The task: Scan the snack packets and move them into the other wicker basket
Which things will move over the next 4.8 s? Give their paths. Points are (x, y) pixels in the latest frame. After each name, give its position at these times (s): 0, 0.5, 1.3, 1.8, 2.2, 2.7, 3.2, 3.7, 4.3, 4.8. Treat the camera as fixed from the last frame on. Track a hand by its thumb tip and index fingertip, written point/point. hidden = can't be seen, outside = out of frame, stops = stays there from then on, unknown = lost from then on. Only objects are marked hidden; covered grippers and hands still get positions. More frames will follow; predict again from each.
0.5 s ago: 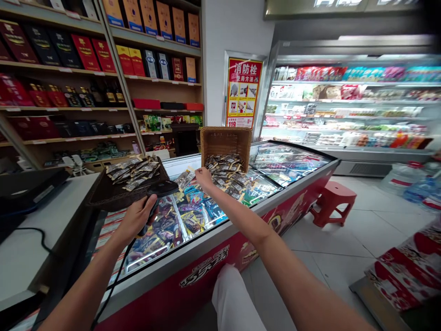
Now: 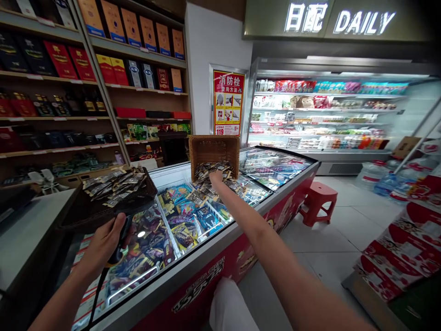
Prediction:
black barcode scanner: (121, 230) (94, 236) (39, 248) (32, 256) (65, 235) (96, 201) (94, 200) (104, 199) (139, 205) (142, 204)
dark brown wicker basket: (112, 198) (107, 199) (122, 201) (119, 200) (115, 198) stops
clear snack packet with tan ends: hidden hidden hidden hidden hidden hidden hidden (141, 186) (175, 186) (177, 186)
right hand: (208, 170)/(212, 170) (99, 218)/(107, 207) (98, 222)/(124, 210) (161, 191)/(160, 188) (112, 221)/(116, 217) (128, 201)/(132, 199) (124, 194)/(135, 193) (130, 184)/(140, 186) (178, 178)/(179, 182) (180, 179)/(182, 182)

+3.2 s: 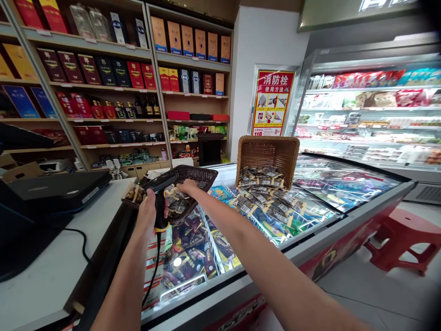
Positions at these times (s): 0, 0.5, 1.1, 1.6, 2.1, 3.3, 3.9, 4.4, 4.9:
black barcode scanner: (160, 189) (168, 189) (196, 201) (200, 200) (198, 199) (177, 196) (148, 193) (159, 189) (192, 198)
clear snack packet with tan ends: hidden (192, 180) (224, 186) (226, 185) (229, 185) (250, 178) hidden hidden hidden
clear snack packet with tan ends: hidden hidden hidden hidden hidden hidden hidden (192, 169) (233, 197)
left hand: (153, 189)/(166, 195) (159, 190)/(171, 198) (199, 201)/(198, 211) (199, 200)/(197, 212) (201, 205)/(194, 218) (177, 189)/(180, 200) (141, 188)/(151, 200) (155, 189)/(162, 200) (192, 199)/(189, 208)
right hand: (176, 186)/(183, 186) (184, 178)/(191, 181) (228, 177)/(228, 182) (229, 179)/(231, 182) (231, 178)/(233, 181) (251, 173)/(253, 171) (192, 187)/(187, 180) (185, 178)/(194, 169) (232, 178)/(234, 187)

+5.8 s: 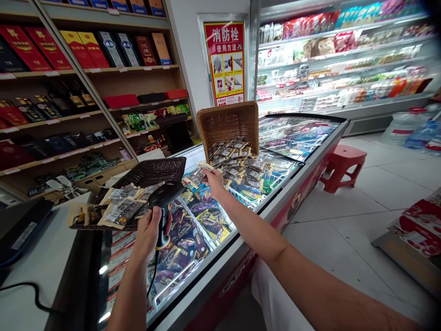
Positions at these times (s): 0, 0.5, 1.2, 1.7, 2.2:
black barcode scanner: (164, 200) (165, 202) (165, 203) (130, 202) (63, 229)
clear snack packet with tan ends: (201, 175) (200, 172) (202, 171) (210, 163) hidden
left hand: (162, 206)/(167, 216) (162, 206)/(167, 217) (168, 208)/(169, 220) (126, 201)/(141, 206) (42, 227)/(82, 230)
right hand: (202, 168)/(203, 171) (204, 166)/(203, 165) (205, 164)/(205, 166) (211, 161)/(212, 160) (181, 170)/(182, 166)

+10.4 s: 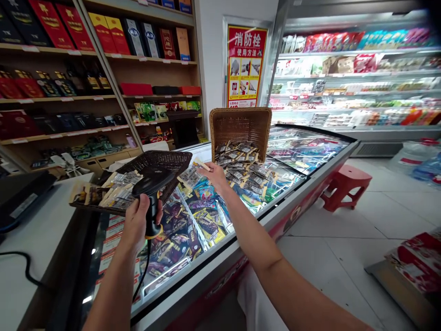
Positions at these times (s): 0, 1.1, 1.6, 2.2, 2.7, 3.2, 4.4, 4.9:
black barcode scanner: (152, 189) (169, 193) (131, 196) (79, 201) (100, 195) (153, 194) (173, 194) (140, 189)
clear snack packet with tan ends: (193, 175) (208, 167) (219, 162) hidden hidden hidden hidden hidden
clear snack packet with tan ends: hidden hidden hidden (155, 182) (159, 167) (202, 171) (206, 170) (219, 163)
left hand: (149, 193)/(158, 198) (171, 201)/(170, 206) unknown
right hand: (194, 170)/(201, 168) (212, 159)/(214, 162) (221, 157)/(221, 160) (163, 179)/(164, 174) (155, 168)/(157, 167) (202, 163)/(207, 164) (208, 162)/(210, 162) (221, 158)/(223, 155)

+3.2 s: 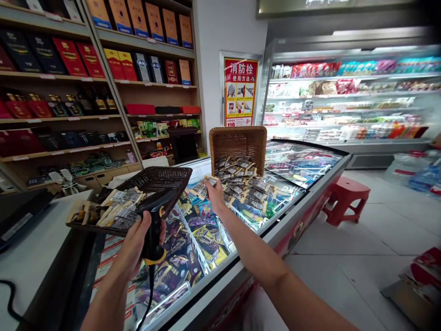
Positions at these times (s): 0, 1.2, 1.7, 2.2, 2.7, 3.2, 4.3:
black barcode scanner: (156, 211) (176, 211) (144, 206) (72, 221) (79, 217) (138, 209) (179, 211)
clear snack packet with tan ends: (203, 187) (208, 185) (220, 179) hidden hidden hidden hidden
clear snack packet with tan ends: hidden hidden hidden hidden (134, 214) (200, 192) (210, 187)
left hand: (157, 212)/(160, 219) (177, 220)/(170, 235) (148, 208)/(146, 219) (69, 212)/(88, 226) (71, 217)/(94, 227) (136, 209)/(145, 220) (185, 218)/(176, 226)
right hand: (204, 179)/(208, 179) (210, 177)/(211, 177) (222, 174)/(224, 170) (191, 174)/(190, 170) (131, 225)/(140, 214) (197, 189)/(206, 182) (214, 181)/(215, 178)

